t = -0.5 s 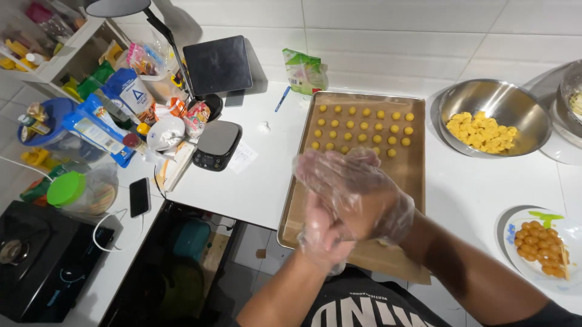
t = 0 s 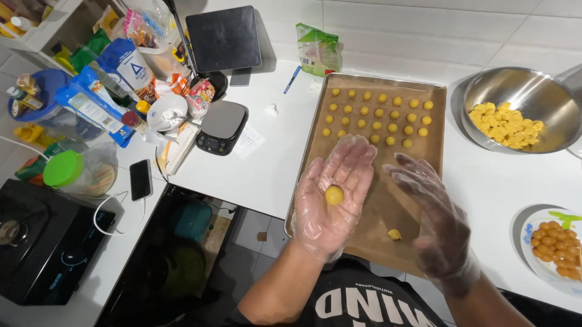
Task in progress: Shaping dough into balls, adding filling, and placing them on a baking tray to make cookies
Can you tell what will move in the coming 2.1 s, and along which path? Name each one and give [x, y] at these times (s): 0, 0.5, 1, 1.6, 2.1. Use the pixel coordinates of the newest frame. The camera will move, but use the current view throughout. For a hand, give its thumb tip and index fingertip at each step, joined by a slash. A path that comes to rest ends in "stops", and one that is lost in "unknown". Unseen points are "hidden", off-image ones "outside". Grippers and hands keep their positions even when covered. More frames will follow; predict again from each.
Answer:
yellow dough ball: [334, 194] [300, 177] [278, 168] [285, 155] [268, 146]
left hand: [325, 160]/[349, 141] [305, 141]/[334, 126] [275, 129]/[310, 110] [290, 119]/[332, 124] [278, 116]/[315, 109]
right hand: [423, 242]/[397, 180] [293, 202]/[296, 167] [280, 186]/[290, 152] [274, 171]/[295, 142] [247, 181]/[271, 135]

